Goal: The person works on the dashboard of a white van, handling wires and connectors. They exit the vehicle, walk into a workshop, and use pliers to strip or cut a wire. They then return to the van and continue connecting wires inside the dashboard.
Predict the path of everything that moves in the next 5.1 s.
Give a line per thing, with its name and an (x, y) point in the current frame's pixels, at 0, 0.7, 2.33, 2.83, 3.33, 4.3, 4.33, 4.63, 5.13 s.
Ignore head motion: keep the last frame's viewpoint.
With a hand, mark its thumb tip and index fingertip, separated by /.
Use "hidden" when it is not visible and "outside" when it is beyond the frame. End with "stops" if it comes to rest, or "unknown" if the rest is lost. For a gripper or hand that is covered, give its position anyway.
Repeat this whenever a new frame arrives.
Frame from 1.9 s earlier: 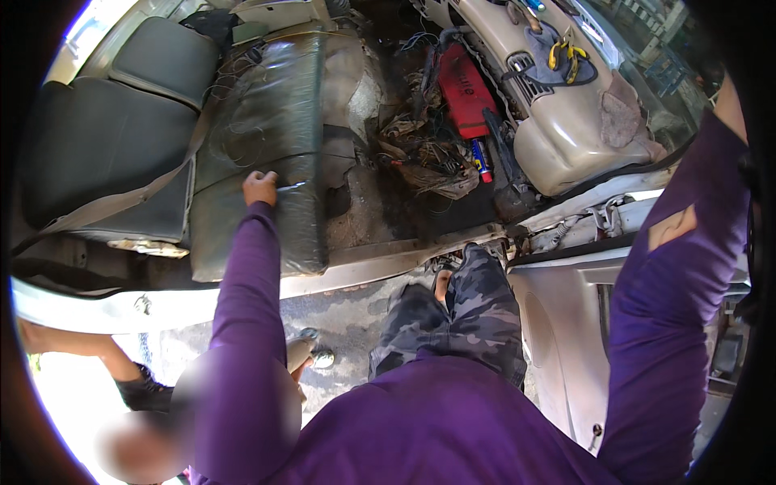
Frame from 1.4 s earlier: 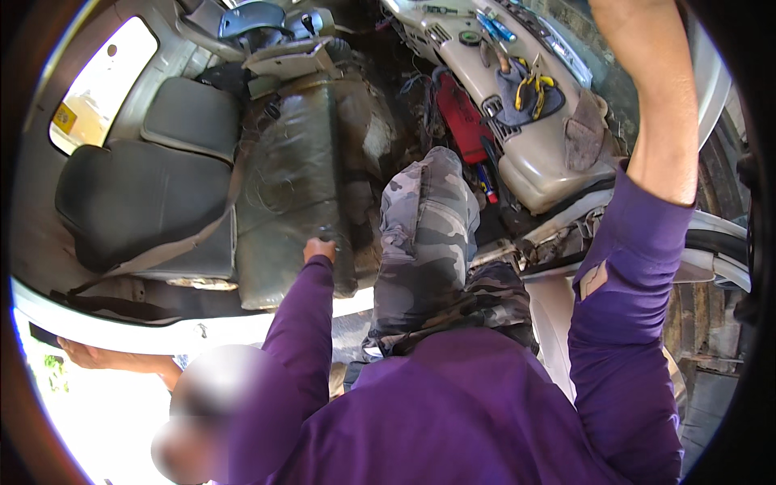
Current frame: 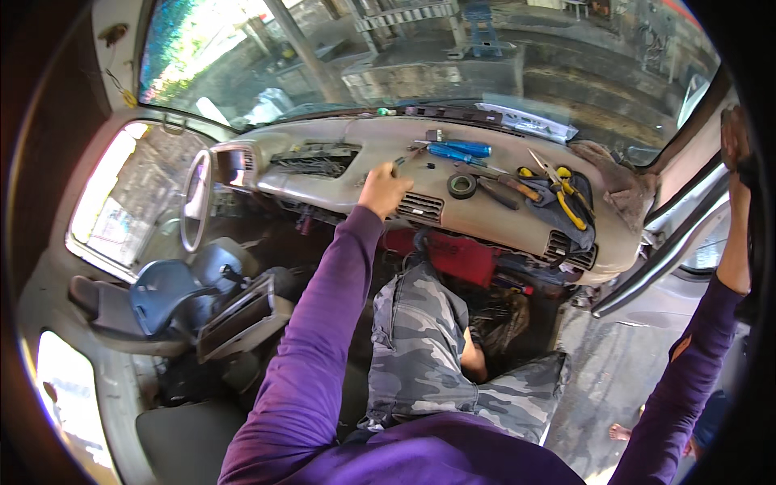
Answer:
dark-handled pliers: (491, 188) (491, 188) (491, 188) (491, 188) (491, 188) (491, 188) (491, 188) (505, 175) (367, 205)
left hand: (411, 180)/(402, 181) (425, 132)/(436, 133) (348, 357)/(342, 349) (344, 284)/(348, 282) (347, 185)/(342, 148) (344, 158)/(353, 155) (346, 156)/(355, 155) (354, 146)/(361, 147) (357, 145)/(364, 149)

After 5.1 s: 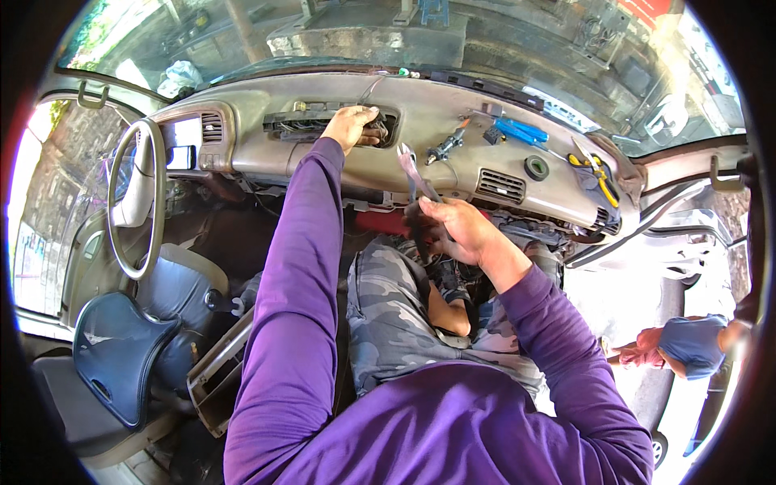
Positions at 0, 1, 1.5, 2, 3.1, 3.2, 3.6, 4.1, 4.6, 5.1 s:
dark-handled pliers: (416, 184) (396, 165) (386, 168) (414, 244) (422, 273) (418, 271) (440, 244) (442, 133) (423, 144) (423, 136)
black wire end of the wiring harness: (375, 126) (374, 123) (372, 123) (372, 127) (371, 133) (376, 133) (383, 128) stops
left hand: (374, 110)/(378, 115) (369, 118)/(377, 120) (363, 120)/(373, 118) (362, 113)/(367, 119) (366, 148)/(363, 140) (377, 145)/(372, 136) (381, 139)/(377, 138) (391, 136)/(390, 135) (390, 140)/(389, 137) (385, 137)/(382, 136)
right hand: (422, 204)/(411, 213) (408, 159)/(386, 178) (389, 168)/(384, 187) (420, 268)/(423, 278) (422, 288)/(430, 291) (419, 288)/(428, 292) (442, 266)/(448, 261) (464, 164)/(470, 150) (443, 173)/(452, 162) (432, 158)/(443, 154)

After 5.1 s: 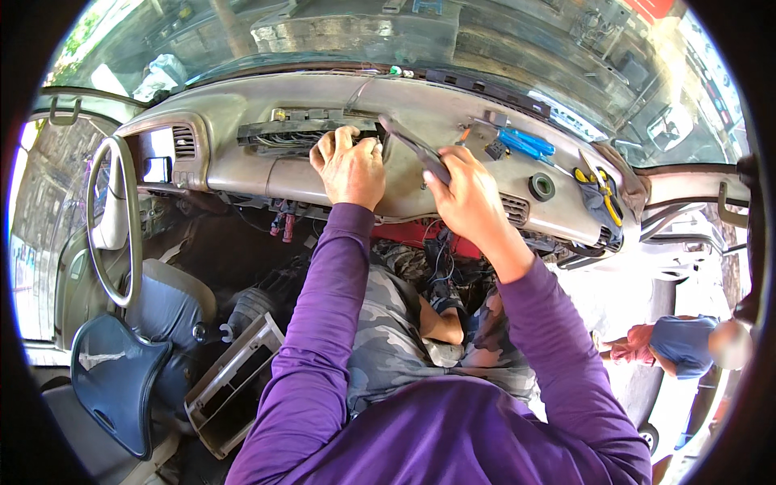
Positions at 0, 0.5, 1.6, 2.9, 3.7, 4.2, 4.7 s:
dark-handled pliers: (420, 152) (447, 149) (421, 142) (422, 146) (419, 134) (528, 164) (568, 185)
black wire end of the wiring harness: (378, 141) (387, 138) (383, 137) (392, 134) (386, 127) (382, 139) (370, 135)
left hand: (376, 147)/(372, 145) (386, 156)/(384, 154) (382, 140)/(390, 141) (399, 134)/(390, 148) (412, 138)/(380, 144) (375, 142)/(386, 141) (370, 140)/(376, 139)
right hand: (429, 175)/(441, 170) (447, 174)/(459, 171) (443, 171)/(450, 158) (440, 164)/(449, 158) (426, 147)/(443, 151) (529, 184)/(539, 183) (561, 204)/(573, 206)

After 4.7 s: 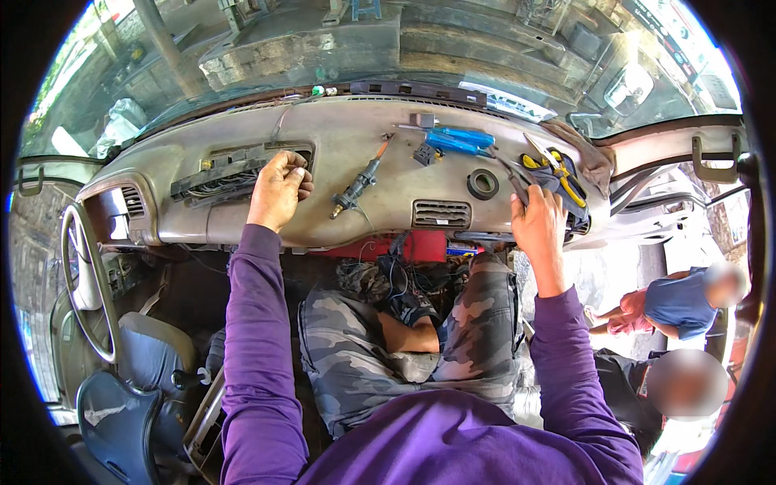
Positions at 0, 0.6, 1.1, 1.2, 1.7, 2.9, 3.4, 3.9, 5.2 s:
dark-handled pliers: (517, 177) (524, 173) (524, 173) (524, 173) (524, 173) (524, 173) (524, 173) (524, 173) (356, 162)
black wire end of the wiring harness: (299, 164) (307, 163) (315, 158) stops
left hand: (300, 169)/(306, 166) (306, 168)/(311, 165) (313, 164)/(319, 162) (314, 165)/(319, 162) (315, 165)/(318, 162) (317, 166)/(319, 162) (316, 164)/(320, 162) (307, 165)/(312, 164) (309, 163)/(315, 160)
right hand: (515, 197)/(529, 196) (449, 163)/(456, 162) (447, 156)/(452, 156) (447, 155)/(451, 154) (461, 144)/(460, 137) (322, 150)/(321, 153) (354, 134)/(351, 124) (543, 187)/(558, 177) (392, 180)/(397, 163)

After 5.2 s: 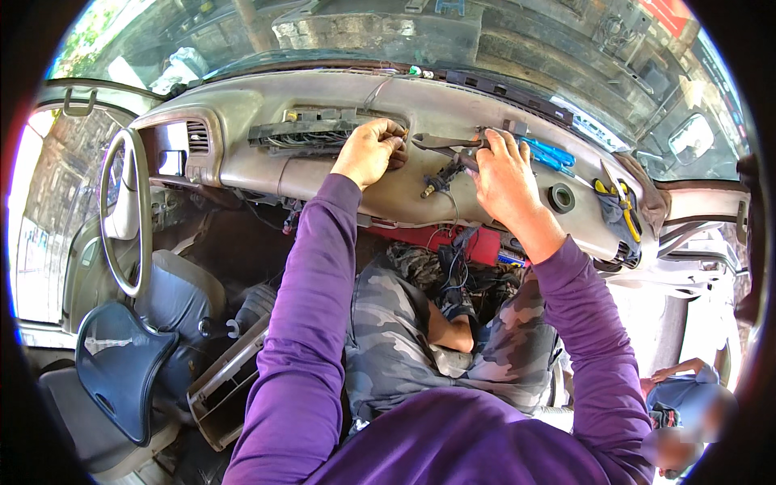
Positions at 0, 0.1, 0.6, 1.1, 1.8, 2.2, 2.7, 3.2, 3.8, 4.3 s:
dark-handled pliers: (452, 148) (450, 146) (444, 144) (443, 143) (446, 151) (439, 149) stops
right hand: (477, 174)/(485, 158) (476, 173)/(483, 157) (468, 172)/(475, 156) (465, 169)/(469, 150) (463, 180)/(476, 170) (457, 178)/(469, 167) (457, 177)/(469, 164) (455, 175)/(469, 164) (452, 182)/(466, 171) (441, 186)/(459, 180)

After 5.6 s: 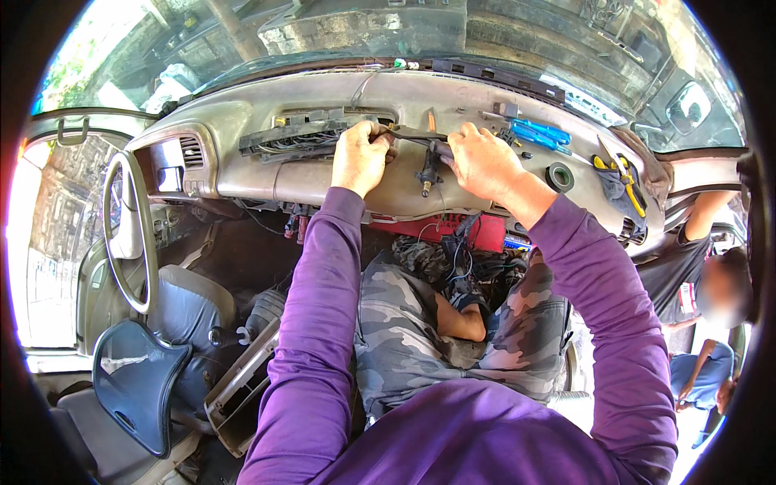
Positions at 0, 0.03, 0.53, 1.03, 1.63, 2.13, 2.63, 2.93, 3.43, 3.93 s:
dark-handled pliers: (426, 138) (426, 137) (428, 135) (452, 108) (463, 130) (463, 130) (463, 130) (463, 130) (462, 123) (444, 117)
soldering iron with copper tip: (429, 162) (429, 162) (429, 162) (429, 162) (431, 182) (408, 247) (402, 247) hidden hidden hidden
right hand: (454, 159)/(459, 149) (455, 158)/(459, 147) (458, 153)/(462, 143) (458, 129)/(472, 119) (452, 185)/(429, 170) (408, 258)/(414, 249) (409, 258)/(407, 252) (472, 173)/(475, 162) (477, 135)/(489, 125) (453, 142)/(474, 120)

